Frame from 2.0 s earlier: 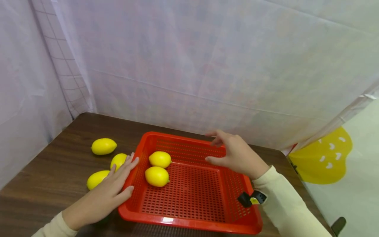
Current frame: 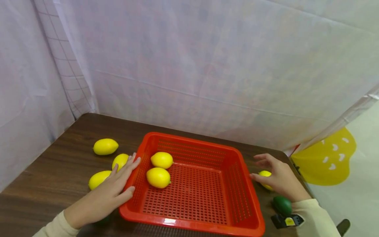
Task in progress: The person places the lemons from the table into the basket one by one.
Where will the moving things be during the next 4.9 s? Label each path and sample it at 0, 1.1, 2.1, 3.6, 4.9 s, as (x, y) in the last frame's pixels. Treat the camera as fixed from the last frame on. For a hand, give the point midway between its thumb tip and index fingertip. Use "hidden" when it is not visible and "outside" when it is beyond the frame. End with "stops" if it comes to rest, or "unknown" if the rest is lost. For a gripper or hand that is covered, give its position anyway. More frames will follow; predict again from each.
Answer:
yellow lemon: (266, 180) (268, 179) (268, 179) (274, 170) (267, 159)
right hand: (255, 165) (269, 173) (271, 177) (275, 169) (269, 158)

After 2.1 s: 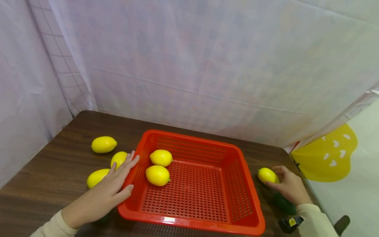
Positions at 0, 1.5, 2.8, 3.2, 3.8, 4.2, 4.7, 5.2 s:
yellow lemon: (268, 176) (275, 167) (267, 156) (266, 155) (253, 150) (246, 149) (233, 147) (225, 148)
right hand: (272, 174) (276, 166) (270, 155) (268, 154) (255, 149) (249, 147) (237, 146) (228, 147)

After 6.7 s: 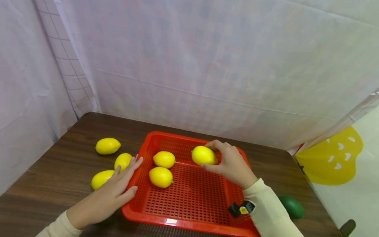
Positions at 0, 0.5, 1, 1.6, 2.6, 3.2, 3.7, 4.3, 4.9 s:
yellow lemon: (204, 156) (196, 160) (191, 162) (181, 170) (170, 183) (167, 187) (165, 189) (163, 192) (159, 203)
right hand: (208, 156) (200, 160) (195, 162) (185, 170) (176, 182) (173, 185) (170, 187) (168, 188) (173, 189)

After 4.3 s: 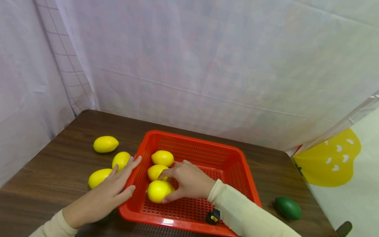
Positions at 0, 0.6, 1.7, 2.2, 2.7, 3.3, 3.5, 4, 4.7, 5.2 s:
yellow lemon: (160, 192) (156, 202) stops
right hand: (166, 188) (171, 189) (182, 174) (193, 168) (215, 167) (229, 169) (233, 169) (249, 170) (256, 175) (262, 183)

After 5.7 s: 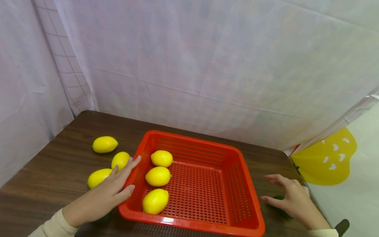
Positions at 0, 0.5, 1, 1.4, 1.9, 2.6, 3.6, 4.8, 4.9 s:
dark green lemon: (284, 206) (284, 206) (284, 206) (286, 205) (286, 204) (282, 187) (265, 168) (243, 147) (240, 147)
right hand: (267, 185) (273, 190) (280, 196) (285, 200) (289, 201) (285, 182) (268, 166) (247, 146) (244, 146)

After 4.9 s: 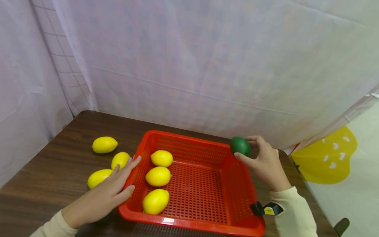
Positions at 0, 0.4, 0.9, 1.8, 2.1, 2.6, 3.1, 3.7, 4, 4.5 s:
dark green lemon: (240, 147) (232, 146) (221, 145) (209, 146) (205, 148) (200, 150) (192, 155) (186, 159) (186, 161) (183, 163)
right hand: (244, 145) (235, 144) (225, 145) (212, 146) (208, 147) (203, 149) (195, 155) (189, 159) (189, 161) (187, 162)

